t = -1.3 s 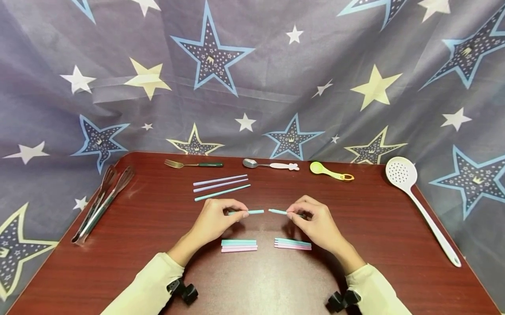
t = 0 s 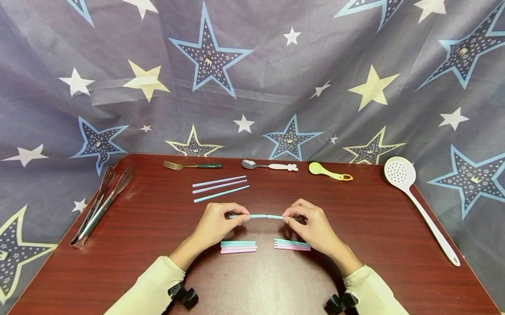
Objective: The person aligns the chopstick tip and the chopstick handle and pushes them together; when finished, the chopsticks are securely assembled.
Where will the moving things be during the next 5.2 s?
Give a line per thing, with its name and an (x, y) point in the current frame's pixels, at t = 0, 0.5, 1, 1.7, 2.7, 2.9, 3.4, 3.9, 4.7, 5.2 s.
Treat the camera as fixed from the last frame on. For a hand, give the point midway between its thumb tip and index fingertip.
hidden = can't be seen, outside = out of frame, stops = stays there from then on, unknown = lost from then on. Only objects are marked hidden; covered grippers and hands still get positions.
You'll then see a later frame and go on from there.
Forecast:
light blue chopstick handle: (247, 216) (248, 218) (249, 218) (252, 215) (251, 212) (251, 210) (219, 203) (208, 201) stops
light blue chopstick tip: (284, 218) (284, 219) (284, 217) (286, 213) (285, 212) (285, 211) (252, 200) (237, 195) stops
left hand: (245, 215) (246, 217) (247, 216) (243, 215) (243, 212) (241, 210) (212, 204) (200, 201) stops
right hand: (278, 218) (277, 219) (277, 217) (281, 213) (278, 212) (280, 211) (284, 212) (283, 232) (283, 241) (284, 242)

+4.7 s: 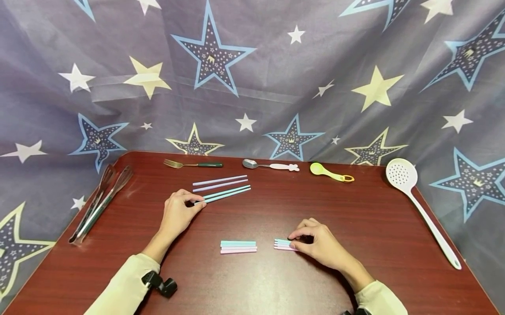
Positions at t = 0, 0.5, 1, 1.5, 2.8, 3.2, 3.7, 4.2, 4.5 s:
light blue chopstick handle: (238, 242) (238, 242) (238, 242) (238, 242) (238, 241) (235, 233) (236, 221) (247, 214) (248, 215)
light blue chopstick tip: (292, 242) (292, 242) (292, 242) (292, 242) (293, 242) (295, 239) (296, 221) (292, 214) (290, 215)
left hand: (201, 202) (201, 201) (226, 215) (237, 240) (237, 239) (234, 232) (234, 221) (244, 213) (246, 215)
right hand: (284, 242) (285, 242) (285, 243) (285, 242) (285, 242) (287, 238) (287, 221) (283, 213) (281, 214)

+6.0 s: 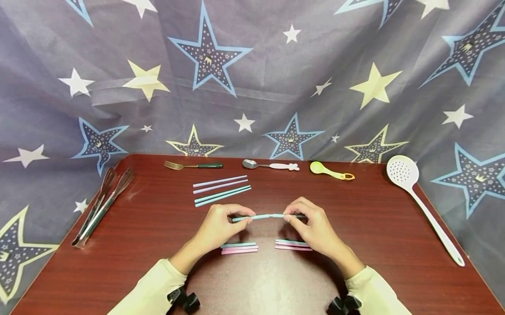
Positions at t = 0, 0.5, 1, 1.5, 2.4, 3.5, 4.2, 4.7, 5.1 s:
light blue chopstick handle: (251, 217) (251, 218) (253, 216) (253, 212) (254, 216) (213, 206) stops
light blue chopstick tip: (286, 216) (287, 217) (287, 216) (288, 212) (287, 214) (245, 200) (240, 200) stops
left hand: (249, 217) (250, 218) (250, 217) (247, 214) (250, 217) (207, 206) stops
right hand: (279, 217) (278, 218) (278, 217) (280, 213) (280, 216) (285, 228) (283, 239) stops

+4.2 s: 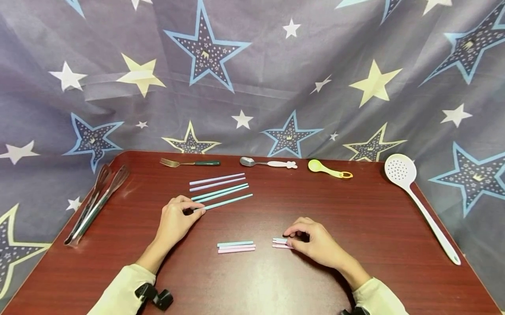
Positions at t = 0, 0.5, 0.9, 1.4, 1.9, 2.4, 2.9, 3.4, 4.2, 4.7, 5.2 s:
light blue chopstick handle: (235, 243) (235, 243) (235, 243) (235, 243) (236, 245) (236, 244) (236, 244) (232, 233) (239, 208) (242, 210) (245, 214)
light blue chopstick tip: (290, 241) (290, 241) (290, 241) (290, 241) (291, 243) (291, 242) (292, 241) (295, 235) (289, 214) (287, 212) (283, 214)
left hand: (200, 208) (199, 207) (202, 207) (234, 239) (236, 245) (236, 245) (236, 244) (233, 232) (241, 207) (244, 209) (247, 213)
right hand: (281, 238) (280, 242) (281, 242) (282, 242) (281, 242) (281, 242) (281, 242) (285, 234) (278, 212) (276, 211) (273, 214)

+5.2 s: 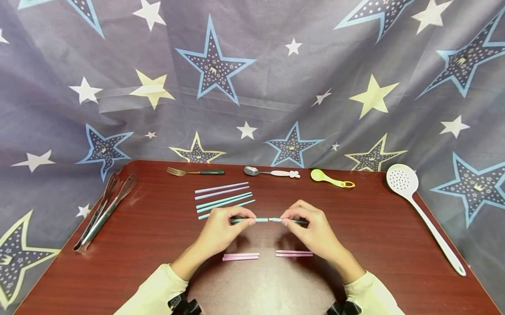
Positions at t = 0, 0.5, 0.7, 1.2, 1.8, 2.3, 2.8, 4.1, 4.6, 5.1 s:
light blue chopstick handle: (249, 220) (250, 221) (250, 222) (252, 221) (251, 219) (251, 219) (250, 219) (221, 217) (212, 216) (212, 218)
light blue chopstick tip: (286, 220) (286, 221) (286, 223) (288, 222) (287, 220) (286, 219) (284, 221) (255, 213) (242, 209) (242, 209)
left hand: (251, 220) (252, 220) (252, 221) (254, 222) (252, 220) (253, 219) (253, 220) (209, 218) (202, 217) (202, 220)
right hand: (276, 220) (275, 222) (275, 222) (275, 222) (277, 220) (277, 220) (276, 221) (288, 228) (286, 246) (285, 250)

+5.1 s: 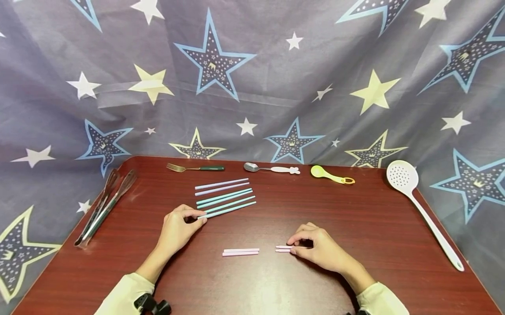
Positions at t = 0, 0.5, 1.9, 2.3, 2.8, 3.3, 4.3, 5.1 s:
pink chopstick handle: (241, 250) (241, 250) (242, 250) (241, 250) (241, 248) (238, 234) (252, 214) (253, 216)
pink chopstick tip: (293, 248) (293, 248) (294, 248) (293, 247) (294, 248) (297, 236) (291, 215) (289, 217)
left hand: (202, 216) (203, 216) (238, 251) (237, 250) (237, 247) (236, 233) (249, 215) (250, 216)
right hand: (284, 247) (284, 248) (285, 247) (285, 248) (284, 247) (287, 235) (281, 216) (280, 217)

